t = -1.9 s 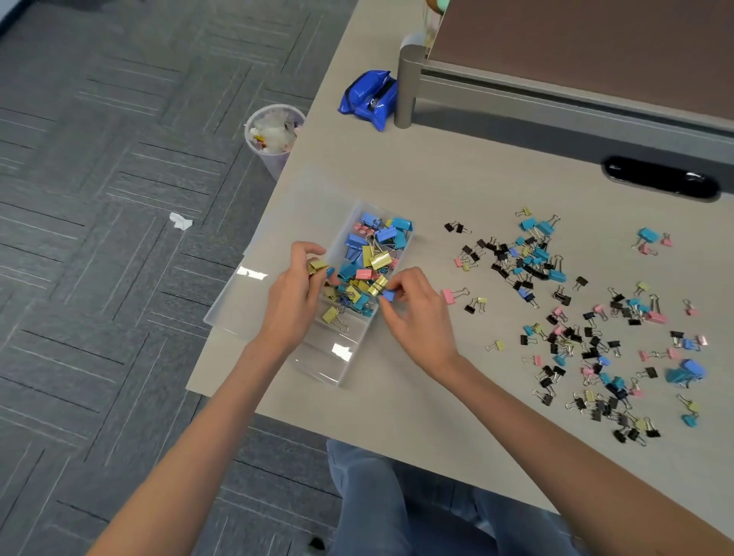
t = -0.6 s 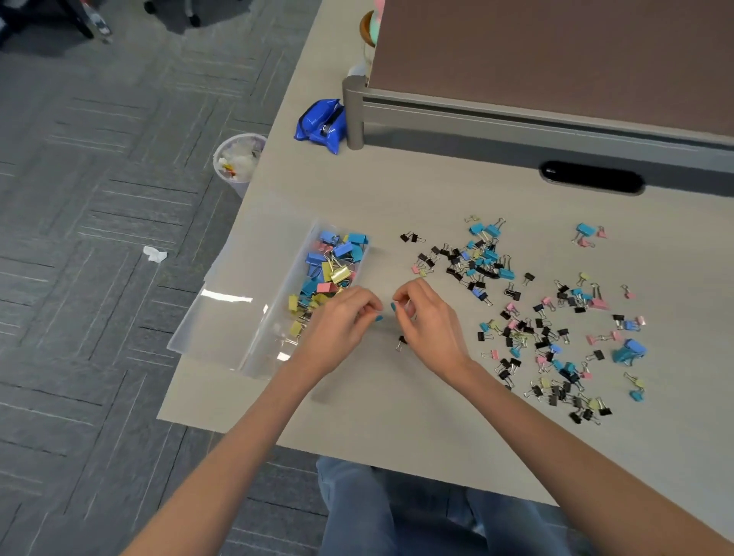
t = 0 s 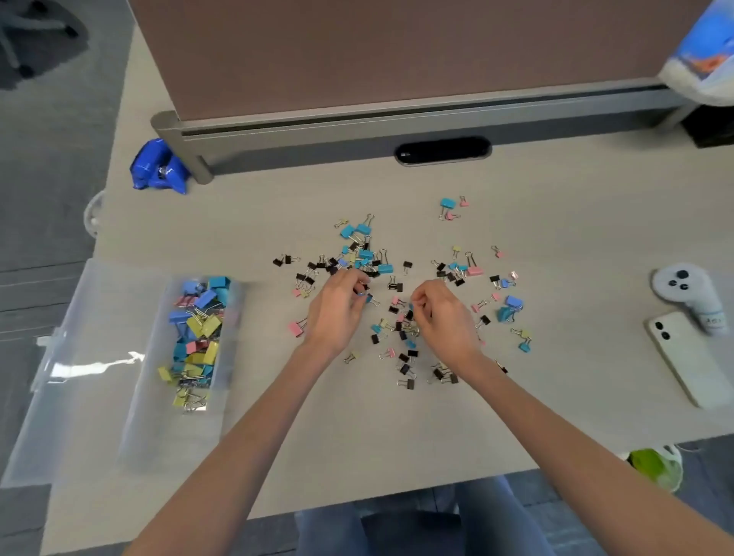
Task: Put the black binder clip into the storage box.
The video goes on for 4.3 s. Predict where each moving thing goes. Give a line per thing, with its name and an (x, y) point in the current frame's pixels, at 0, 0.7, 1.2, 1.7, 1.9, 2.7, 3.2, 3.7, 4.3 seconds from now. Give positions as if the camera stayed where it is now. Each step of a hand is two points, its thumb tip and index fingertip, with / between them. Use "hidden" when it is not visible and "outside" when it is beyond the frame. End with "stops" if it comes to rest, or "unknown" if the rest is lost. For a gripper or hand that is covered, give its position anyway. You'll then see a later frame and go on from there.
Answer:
bunch of teal binder clips: (385, 268) (393, 271) (399, 247) (343, 236) (345, 230) (342, 235) (331, 242) (321, 261) hidden
pink binder clip: (475, 271) (472, 271) (463, 258) (402, 252) hidden hidden hidden hidden hidden
large teal binder clip: (364, 229) (364, 229) (364, 229) (364, 229) (364, 229) (390, 235) hidden hidden hidden
left hand: (362, 295)/(367, 282) (383, 271)/(399, 258) (397, 250)/(397, 240) (347, 225)/(355, 230) (338, 238)/(346, 221) (342, 237)/(345, 227) (338, 226)/(342, 237) (328, 244)/(342, 237) (358, 239)/(349, 247)
right hand: (418, 302)/(417, 301) (483, 280)/(476, 267) (467, 262)/(467, 246) (398, 247)/(388, 232) (385, 238)/(367, 220) (378, 229)/(393, 220) (375, 232)/(376, 227) (363, 228)/(372, 234) (384, 223)/(403, 238)

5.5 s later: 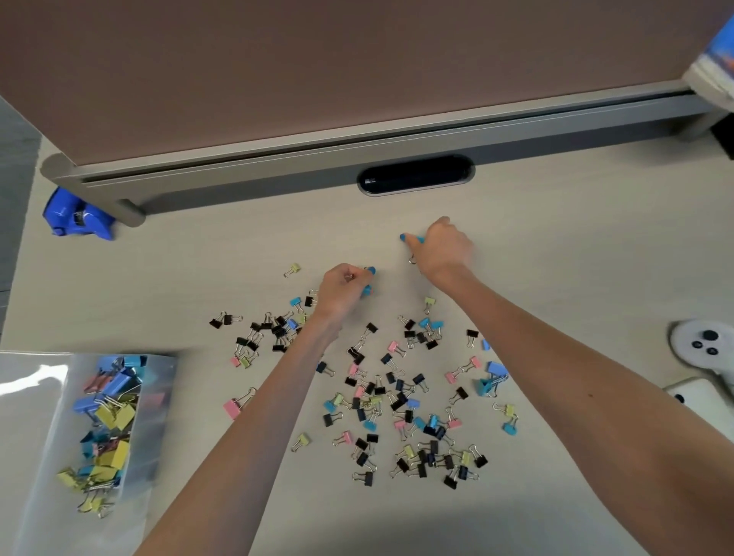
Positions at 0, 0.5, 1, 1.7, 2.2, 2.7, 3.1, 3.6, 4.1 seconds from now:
large teal binder clip: (420, 241) (413, 246) (454, 323) (545, 382) hidden hidden hidden hidden hidden
large blue binder clip: (497, 369) (497, 369) (497, 369) (497, 369) (497, 369) (498, 365) (478, 371) (387, 406) (221, 430)
large teal binder clip: (486, 386) (486, 386) (486, 386) (486, 386) (484, 383) (473, 383) (442, 381) (342, 423) (148, 457)
bunch of teal binder clips: (366, 291) (371, 297) (393, 346) hidden hidden hidden hidden hidden hidden
left hand: (370, 271)/(369, 278) (378, 280)/(381, 284) (402, 313)/(403, 335) (459, 387)/(463, 383) (483, 384)/(485, 375) (468, 386)/(471, 378) (442, 386)/(450, 382) (344, 428)/(346, 417) (148, 461)/(157, 453)
right hand: (409, 231)/(440, 232) (402, 231)/(420, 247) (448, 309)/(440, 333) (500, 361)/(511, 375) (514, 384)/(509, 352) (500, 369)/(499, 350) (473, 380)/(482, 358) (380, 420)/(391, 388) (201, 447)/(229, 408)

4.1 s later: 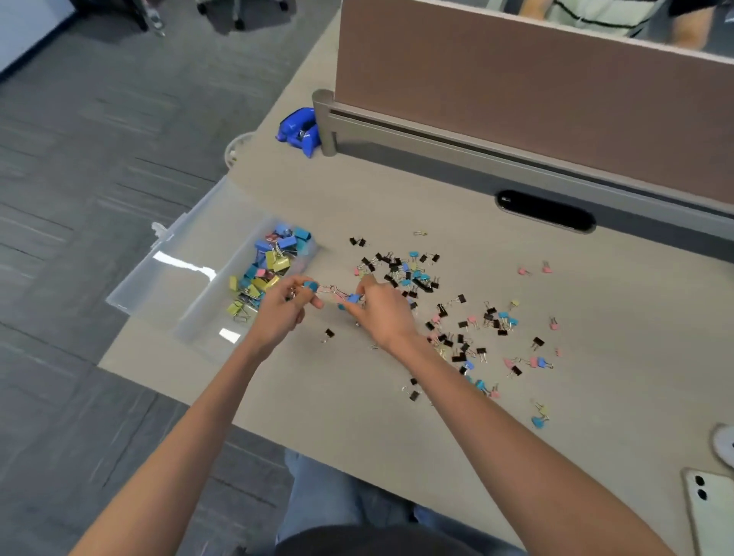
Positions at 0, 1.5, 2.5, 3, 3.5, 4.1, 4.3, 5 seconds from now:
bunch of teal binder clips: hidden hidden (221, 303) (240, 312) stops
left hand: (311, 288)/(316, 288) (211, 282)/(209, 291) (210, 294)/(219, 286) (223, 290)/(230, 287) (219, 267)/(221, 285) (205, 268)/(208, 269) (202, 277)/(214, 253) (226, 316)/(228, 304)
right hand: (342, 299)/(363, 288) (234, 302)/(243, 299) (252, 313)/(247, 301) (265, 305)/(257, 298) (240, 313)/(244, 303) (253, 310)/(241, 301) (249, 312)/(240, 309) (265, 311)/(259, 305)

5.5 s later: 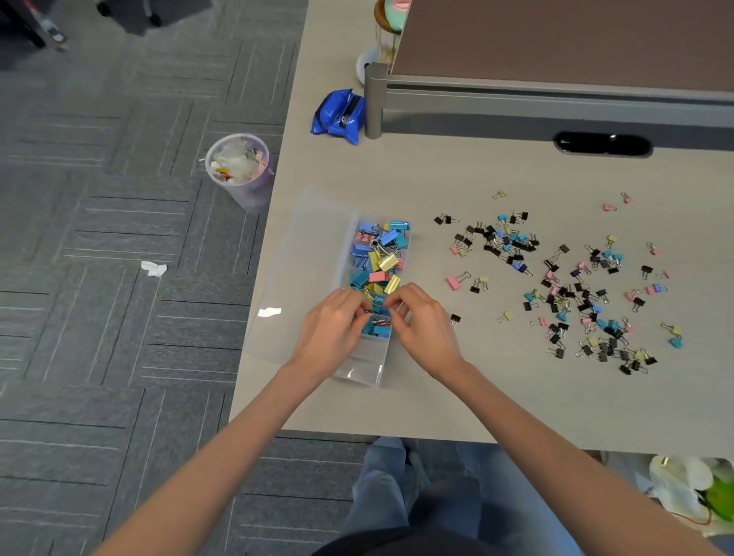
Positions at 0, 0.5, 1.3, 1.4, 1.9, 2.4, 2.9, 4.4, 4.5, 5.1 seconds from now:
pile of small binder clips: (568, 292) (568, 292) (556, 294) (554, 294) (550, 294) (553, 297) (556, 297) (578, 296) (574, 294) (563, 295)
left hand: (365, 315)/(366, 309) (468, 294)/(467, 295) (488, 312)/(470, 276) (486, 317)/(469, 282) (486, 278)/(475, 248) (518, 243)/(503, 214) (531, 234)/(506, 211) (553, 273)/(555, 239) (550, 270)/(550, 243) (540, 266)/(543, 256)
right hand: (395, 310)/(387, 306) (495, 297)/(494, 294) (505, 239)/(511, 203) (498, 232)/(505, 195) (515, 246)/(504, 225) (584, 228)/(575, 211) (614, 220)/(629, 195) (611, 275)/(629, 248) (597, 278)/(622, 247) (573, 278)/(574, 251)

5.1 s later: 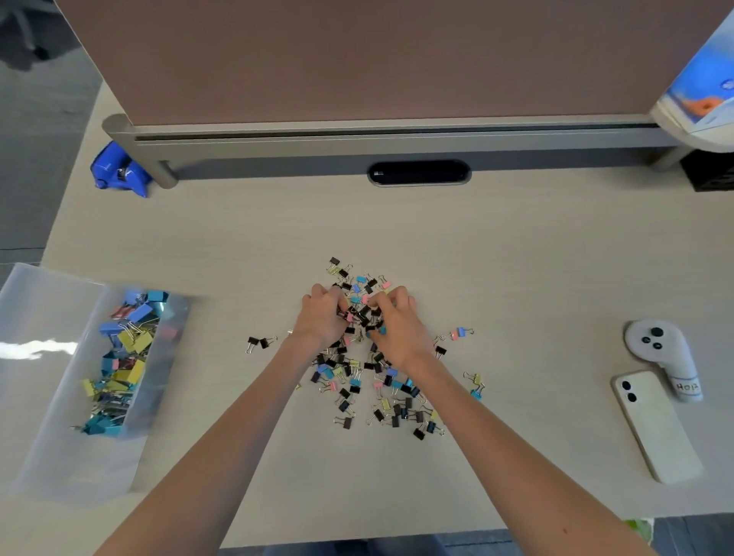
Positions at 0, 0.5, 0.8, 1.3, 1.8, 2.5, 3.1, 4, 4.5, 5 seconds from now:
large pink binder clip: hidden hidden hidden hidden hidden hidden hidden (173, 362) (119, 388) hidden
handful of black binder clips: (377, 321) (378, 313) (384, 314) (385, 314) (381, 327) (386, 346) (372, 341) (331, 342) (285, 358) (226, 350)
handful of black and yellow binder clips: hidden (343, 313) (334, 309) (316, 314) hidden hidden hidden (255, 339) (231, 359) (197, 365)
left hand: (338, 320)/(343, 307) (343, 323)/(348, 313) (334, 320)/(344, 315) (322, 317)/(321, 309) (332, 333)/(303, 329) (334, 322)/(316, 317) (320, 311)/(309, 322) (272, 318)/(268, 330) (228, 347)/(250, 348) (189, 350)/(208, 355)
right hand: (370, 331)/(371, 300) (381, 317)/(375, 308) (380, 318)/(378, 310) (379, 318)/(383, 309) (378, 321)/(364, 321) (387, 340)/(385, 342) (374, 336)/(374, 336) (333, 337)/(331, 337) (262, 333)/(278, 355) (203, 359)/(202, 363)

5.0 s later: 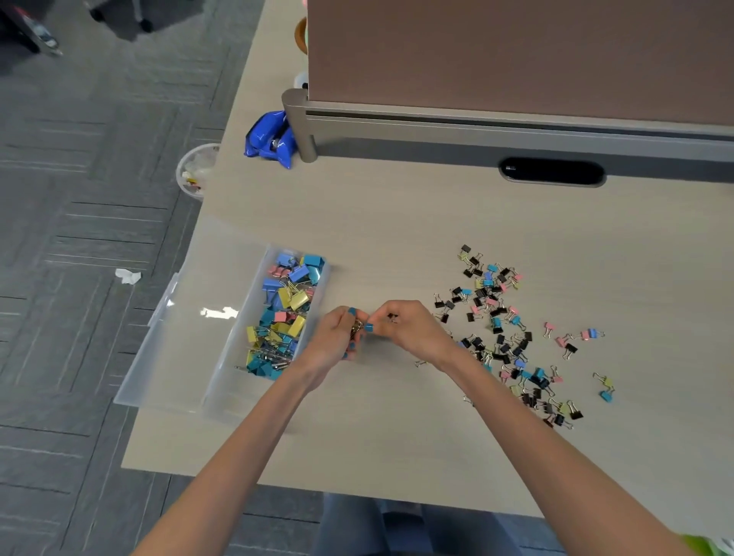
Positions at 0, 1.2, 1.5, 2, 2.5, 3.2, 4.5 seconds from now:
handful of black binder clips: (390, 318) (296, 333) (289, 345) (278, 345) (265, 351) (282, 392) (269, 404)
handful of black and yellow binder clips: (356, 328) (208, 383) (215, 393) (219, 386) hidden hidden hidden
left hand: (349, 313)/(366, 320) (221, 367)/(239, 375) (225, 381)/(238, 383) (223, 392)/(229, 389) (225, 389)/(224, 389) (233, 406)/(231, 394) (275, 372)/(283, 366)
right hand: (369, 323)/(368, 326) (280, 338)/(274, 338) (274, 346)/(269, 347) (262, 346)/(256, 347) (255, 352)/(253, 352) (269, 380)/(264, 382) (322, 367)/(307, 370)

